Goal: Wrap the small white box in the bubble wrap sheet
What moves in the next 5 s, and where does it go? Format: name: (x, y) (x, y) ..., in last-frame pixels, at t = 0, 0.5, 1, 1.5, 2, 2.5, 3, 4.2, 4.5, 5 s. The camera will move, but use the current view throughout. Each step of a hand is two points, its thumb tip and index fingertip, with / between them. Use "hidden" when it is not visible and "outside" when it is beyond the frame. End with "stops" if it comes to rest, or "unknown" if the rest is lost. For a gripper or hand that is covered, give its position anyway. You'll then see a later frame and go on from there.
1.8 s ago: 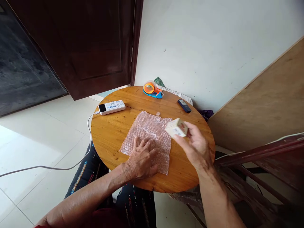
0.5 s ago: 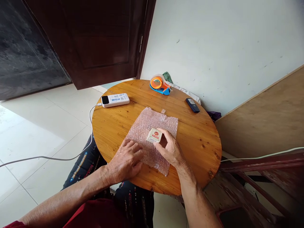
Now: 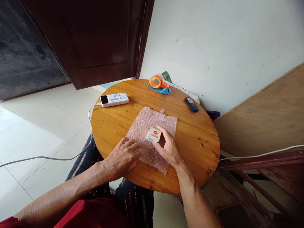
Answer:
pink bubble wrap sheet: (152, 137) (152, 138) (154, 135) (157, 129) (157, 128) (156, 129) (157, 130) (156, 130) stops
left hand: (134, 158)/(137, 158) (136, 156)/(136, 158) (139, 148)/(141, 151) (145, 130)/(146, 131) (148, 135)/(147, 134) (151, 134)/(149, 135) (152, 133)/(148, 135) (149, 133)/(152, 132) (150, 133)/(152, 132) (139, 130)/(145, 126)
right hand: (156, 142)/(155, 126) (156, 141)/(155, 126) (157, 139)/(158, 124) (160, 147)/(161, 130) (162, 138)/(162, 140) (161, 139)/(162, 141) (161, 139)/(161, 142) (168, 135)/(166, 133) (155, 143)/(150, 140) (151, 144)/(147, 138)

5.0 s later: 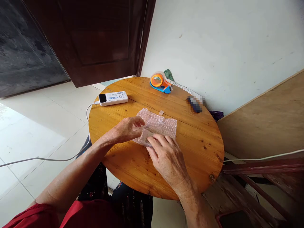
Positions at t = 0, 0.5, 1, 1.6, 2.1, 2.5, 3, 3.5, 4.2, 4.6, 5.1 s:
small white box with red logo: (148, 136) hidden hidden hidden (158, 143) (159, 145) (160, 146) hidden hidden hidden hidden
pink bubble wrap sheet: (155, 129) (153, 127) (154, 128) (160, 129) (161, 135) (163, 136) (162, 135) (158, 128) (157, 128) (158, 133) (159, 130)
left hand: (138, 130)/(144, 126) (134, 130)/(132, 125) (132, 132)/(128, 134) (149, 139)/(148, 138) (151, 139)/(153, 140) (152, 141)/(155, 143) (153, 142)/(154, 144) (154, 141)/(157, 140) (154, 142)/(156, 129) (152, 142)/(155, 129) (153, 144)/(155, 129)
right hand: (151, 146)/(147, 140) (148, 143)/(146, 141) (148, 143)/(145, 140) (153, 143)/(150, 137) (173, 146)/(172, 144) (170, 147)/(179, 138) (167, 145)/(175, 131) (157, 135)/(164, 126) (155, 145)/(153, 123) (170, 139)/(176, 131) (162, 130)/(163, 126)

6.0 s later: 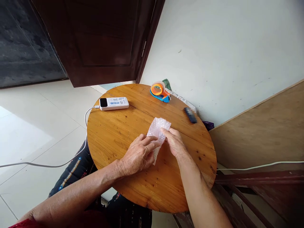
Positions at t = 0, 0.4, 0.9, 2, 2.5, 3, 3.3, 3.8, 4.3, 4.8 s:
pink bubble wrap sheet: (158, 134) (158, 135) (153, 147) (154, 143) stops
left hand: (150, 151)/(161, 145) (149, 151)/(156, 145) (150, 148)/(148, 132) (154, 143)/(146, 146) (154, 145)/(152, 126) (153, 147)/(153, 135) (153, 147)/(154, 137) (152, 147)/(153, 139) (156, 147)/(154, 138) (155, 146)/(153, 123)
right hand: (160, 127)/(160, 132) (161, 127)/(160, 130) (159, 148)/(153, 144) (155, 142)/(153, 140) (161, 134)/(155, 132) (162, 138)/(163, 138) (161, 139)/(158, 138) (159, 139)/(153, 138) (159, 137)/(152, 138) (161, 136)/(157, 131)

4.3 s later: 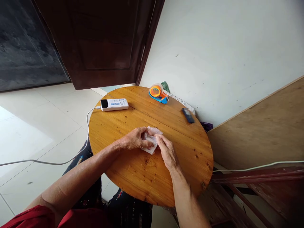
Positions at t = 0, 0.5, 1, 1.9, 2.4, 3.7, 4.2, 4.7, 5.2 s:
left hand: (153, 145)/(152, 137) (153, 143)/(151, 123) (154, 142)/(150, 122) (154, 137)/(152, 123) (150, 137)/(152, 123) (150, 134)/(153, 126) stops
right hand: (156, 136)/(150, 137) (158, 134)/(155, 130) (156, 136)/(153, 128) (155, 139)/(158, 124) (155, 138)/(158, 124) (152, 140)/(149, 137) (158, 140)/(154, 137) (155, 141)/(151, 140) (156, 142)/(152, 142)

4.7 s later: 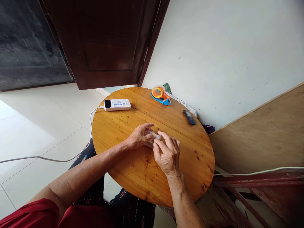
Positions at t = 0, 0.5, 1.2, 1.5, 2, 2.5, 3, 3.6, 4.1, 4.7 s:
left hand: (152, 136)/(154, 126) (153, 136)/(154, 126) (145, 131)/(144, 122) (145, 132)/(145, 124) (149, 133)/(147, 124) (146, 134)/(147, 129) (150, 137)/(149, 134) (153, 139)/(150, 129) (153, 140)/(151, 129) (151, 135)/(149, 128)
right hand: (156, 142)/(153, 141) (157, 142)/(154, 142) (160, 142)/(156, 140) (162, 142)/(159, 138) (164, 138)/(165, 133) (160, 126)/(159, 131) (156, 137)/(153, 138) (165, 132)/(161, 132) (157, 132)/(157, 125) (167, 127)/(165, 125)

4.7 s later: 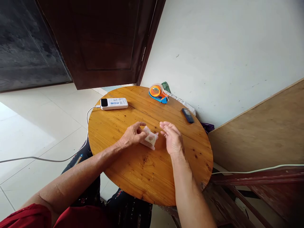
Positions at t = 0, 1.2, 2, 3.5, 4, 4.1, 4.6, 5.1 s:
small white box with red logo: (150, 138) (149, 138) (151, 139) (147, 147) (145, 141) (144, 141) (149, 139) (149, 139)
pink bubble wrap sheet: (149, 138) (149, 138) (151, 138) (152, 138) (152, 133) (151, 132) (152, 137) (151, 141)
left hand: (148, 133)/(147, 126) (143, 129)/(144, 126) (150, 138)/(149, 129) (143, 121)/(146, 122) (146, 130)/(142, 122) (140, 124)/(137, 121) (141, 120)/(141, 119) (151, 124)/(152, 119)
right hand: (165, 125)/(163, 123) (158, 130)/(157, 133) (162, 126)/(160, 127) (168, 124)/(166, 130) (160, 126)/(161, 131) (164, 126)/(164, 131) (165, 128)/(169, 123) (166, 127)/(164, 125)

